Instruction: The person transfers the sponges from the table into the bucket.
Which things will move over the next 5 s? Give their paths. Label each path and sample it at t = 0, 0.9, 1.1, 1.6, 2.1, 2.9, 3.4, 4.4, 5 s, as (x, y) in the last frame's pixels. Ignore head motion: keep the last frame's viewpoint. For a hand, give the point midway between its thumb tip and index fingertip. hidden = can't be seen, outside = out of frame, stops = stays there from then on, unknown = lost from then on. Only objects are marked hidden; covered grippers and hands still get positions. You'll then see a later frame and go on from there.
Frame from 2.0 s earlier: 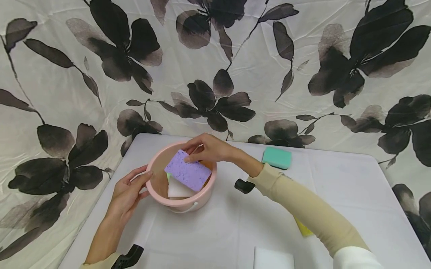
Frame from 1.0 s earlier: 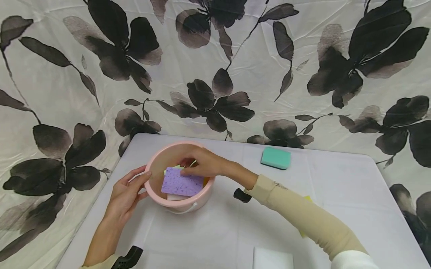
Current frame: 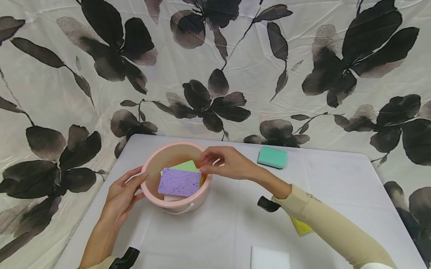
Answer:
white sponge: (270, 259) (270, 259) (270, 259) (270, 259) (270, 259) (270, 259) (269, 258) (265, 239) (257, 211)
right hand: (196, 166) (229, 177) (234, 183) (245, 199) (252, 221) (257, 249) (256, 252) (257, 223) (252, 197)

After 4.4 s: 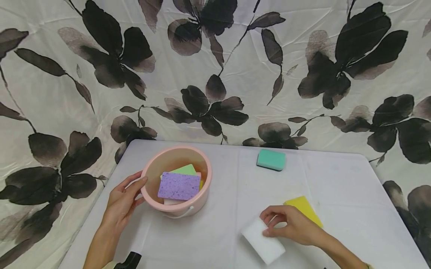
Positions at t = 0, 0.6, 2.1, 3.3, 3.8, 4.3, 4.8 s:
white sponge: (263, 241) (255, 213) (219, 159) (187, 154) (180, 163) (180, 167) (180, 167)
right hand: (256, 225) (251, 199) (217, 151) (179, 144) (170, 155) (171, 155) (183, 151)

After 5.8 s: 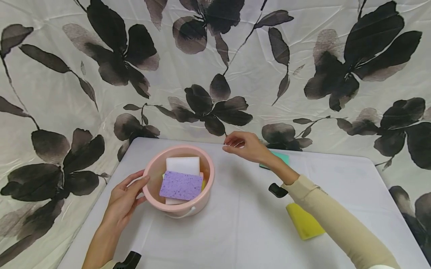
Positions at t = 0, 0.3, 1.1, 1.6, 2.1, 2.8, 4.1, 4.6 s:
teal sponge: (277, 159) (277, 159) (277, 159) (277, 159) (277, 159) (272, 163) (270, 160) (262, 155)
right hand: (219, 147) (229, 147) (251, 147) (260, 149) (268, 151) (270, 157) (270, 154) (262, 149)

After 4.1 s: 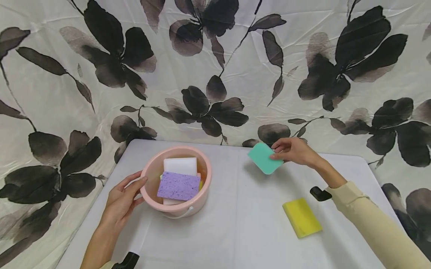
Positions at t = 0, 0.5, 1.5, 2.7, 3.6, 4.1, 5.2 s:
teal sponge: (265, 158) (257, 154) (226, 145) (176, 166) (168, 179) stops
right hand: (266, 154) (258, 149) (228, 141) (181, 159) (174, 172) (185, 167) (230, 165)

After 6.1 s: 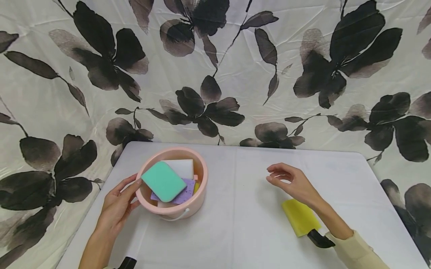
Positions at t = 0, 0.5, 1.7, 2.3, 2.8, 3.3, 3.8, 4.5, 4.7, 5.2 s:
yellow sponge: (301, 217) (301, 217) (299, 216) (297, 209) (292, 196) (280, 183) (265, 173) (240, 162) (234, 159) (216, 157)
right hand: (261, 175) (276, 182) (288, 199) (290, 192) (287, 180) (277, 167) (263, 158) (239, 147) (233, 145) (214, 141)

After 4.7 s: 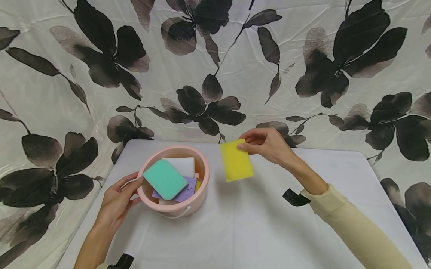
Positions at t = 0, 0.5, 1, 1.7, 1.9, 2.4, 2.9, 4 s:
yellow sponge: (236, 160) (219, 157) (203, 157) (187, 163) stops
left hand: (137, 176) (137, 176) (137, 175) (136, 176) (136, 176) (136, 176) (136, 174) (131, 168)
right hand: (235, 144) (216, 140) (198, 140) (180, 145) (179, 148) (183, 149) (199, 149) (236, 153)

